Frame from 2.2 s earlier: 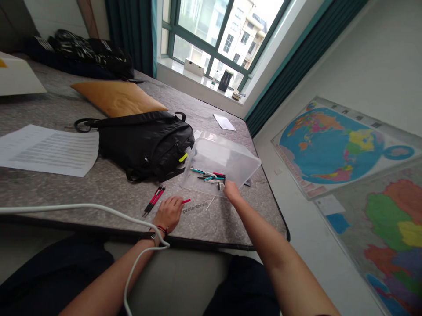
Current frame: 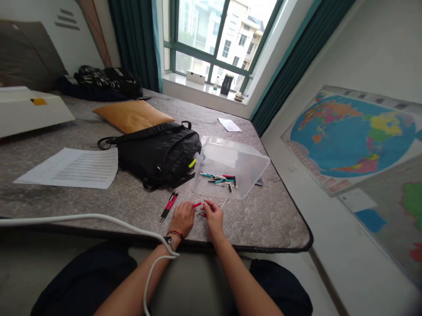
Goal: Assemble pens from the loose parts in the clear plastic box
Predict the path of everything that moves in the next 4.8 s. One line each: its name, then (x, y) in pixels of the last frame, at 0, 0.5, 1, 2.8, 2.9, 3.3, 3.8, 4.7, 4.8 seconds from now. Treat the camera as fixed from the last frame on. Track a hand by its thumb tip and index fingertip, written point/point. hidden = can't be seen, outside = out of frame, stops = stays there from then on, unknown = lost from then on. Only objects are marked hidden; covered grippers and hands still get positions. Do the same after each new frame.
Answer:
right hand: (204, 202)/(203, 200) (197, 208)/(197, 197) (235, 189)/(233, 186) (233, 190)/(230, 189) unknown

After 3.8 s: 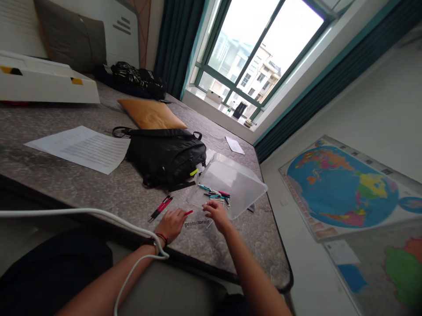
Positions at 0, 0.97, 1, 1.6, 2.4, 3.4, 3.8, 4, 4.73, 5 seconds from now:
red pen barrel: (189, 212) (189, 212) (188, 212) (186, 213) (181, 214) (180, 223) (186, 219) (187, 218) (184, 220) (186, 222)
thin white ink refill: (209, 225) (209, 225) (209, 225) (209, 225) (209, 225) (211, 222) (199, 222) (197, 221) (189, 223) (191, 224)
left hand: (186, 217)/(187, 218) (184, 217)/(186, 218) (184, 217)/(186, 218) (182, 217)/(187, 214) (180, 217)/(187, 208) (179, 225)/(185, 223) (185, 223)/(189, 223) (187, 221)/(193, 219) (183, 221)/(190, 219) (185, 223)/(191, 222)
right hand: (204, 206)/(205, 206) (191, 215)/(192, 212) (191, 215)/(193, 213) (213, 235)/(210, 234) (211, 236)/(209, 234) (210, 235)/(210, 231) (211, 228)/(209, 227) (207, 222)/(205, 223) (198, 219)/(198, 217) (197, 222)/(196, 220)

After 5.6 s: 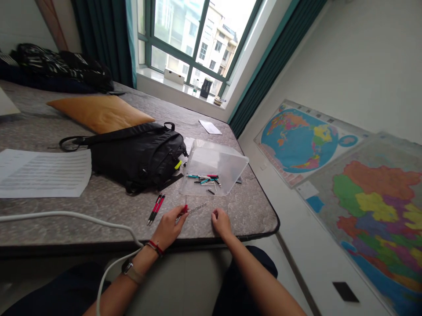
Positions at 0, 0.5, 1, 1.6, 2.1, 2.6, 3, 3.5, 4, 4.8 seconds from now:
red pen barrel: (185, 210) (184, 210) (190, 214) (202, 207) (196, 207) stops
thin white ink refill: (186, 200) (177, 202) (183, 207) (194, 200) (195, 202) (198, 201) (200, 202) (201, 204) stops
left hand: (188, 215)/(189, 212) (189, 217)/(188, 212) (195, 219)/(193, 217) (205, 210)/(204, 210) (199, 210)/(199, 211) (197, 208)/(199, 210) (198, 209)/(199, 211) (197, 210)/(198, 212) stops
right hand: (213, 215)/(212, 216) (217, 216)/(214, 215) (216, 217)/(214, 215) (216, 218)/(214, 216) (220, 198)/(217, 197) unknown

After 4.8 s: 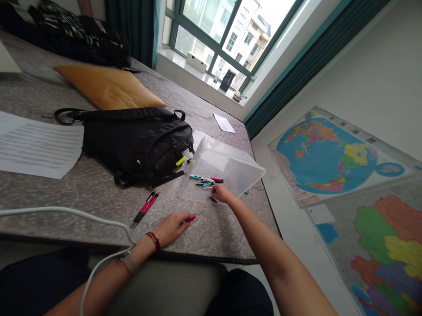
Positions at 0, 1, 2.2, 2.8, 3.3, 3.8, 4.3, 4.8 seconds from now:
red pen barrel: (191, 219) (192, 217) (191, 217) (190, 216) (186, 209) stops
thin white ink refill: (200, 213) (200, 213) (199, 212) (199, 211) (193, 203) stops
left hand: (190, 223)/(190, 226) (192, 222)/(192, 225) (191, 222)/(190, 224) (190, 220)/(190, 223) (186, 214)/(187, 215) stops

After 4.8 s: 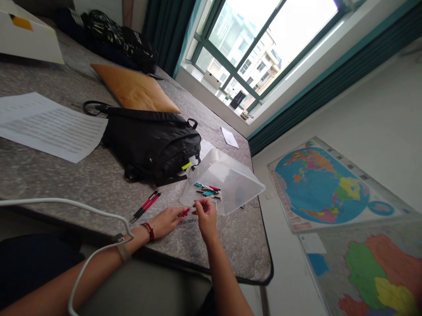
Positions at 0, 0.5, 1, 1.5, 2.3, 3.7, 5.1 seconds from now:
red pen barrel: (185, 212) (185, 214) (182, 219) (177, 213) (178, 227) (182, 229) (182, 236)
thin white ink refill: (193, 205) (193, 208) (190, 211) (186, 204) (190, 221) hidden hidden
black pen grip section: (211, 207) (211, 207) (211, 207) (213, 205) (201, 217) (190, 224) (187, 231)
left hand: (185, 219)/(188, 218) (185, 220)/(185, 222) (184, 224)/(183, 226) (178, 219)/(178, 221) (177, 233)/(182, 231) (181, 237)/(187, 234) (183, 244)/(178, 248)
right hand: (197, 202)/(197, 202) (202, 217)/(201, 212) (214, 215)/(212, 212) (213, 210)/(212, 205) (207, 220)/(210, 207) (195, 223)/(195, 211) (190, 227)/(193, 226)

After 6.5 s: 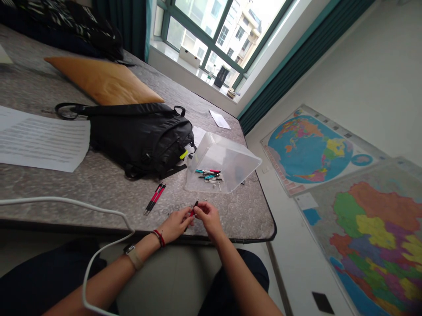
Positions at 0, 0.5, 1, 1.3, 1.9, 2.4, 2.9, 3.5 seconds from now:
red pen barrel: (192, 212) (188, 208) (186, 207) (183, 208) (184, 208) (186, 209) (186, 209) (183, 215)
black pen grip section: (196, 205) (191, 200) (192, 201) (192, 202) (193, 205) (194, 205) (194, 207) (191, 213)
small silver pen tip: hidden hidden hidden (213, 189) (201, 202) (200, 202) (200, 205) (196, 213)
left hand: (195, 217)/(196, 217) (192, 210)/(192, 211) (188, 209)/(190, 212) (187, 209)/(189, 212) (187, 210)/(190, 211) (188, 210)/(190, 211) (188, 211)/(190, 213) (188, 216)/(186, 217)
right hand: (195, 207)/(196, 204) (213, 186)/(214, 185) (212, 188)/(211, 187) (213, 189)/(212, 189) (202, 202)/(203, 199) (202, 203)/(202, 202) (200, 206)/(199, 204) (196, 214)/(197, 213)

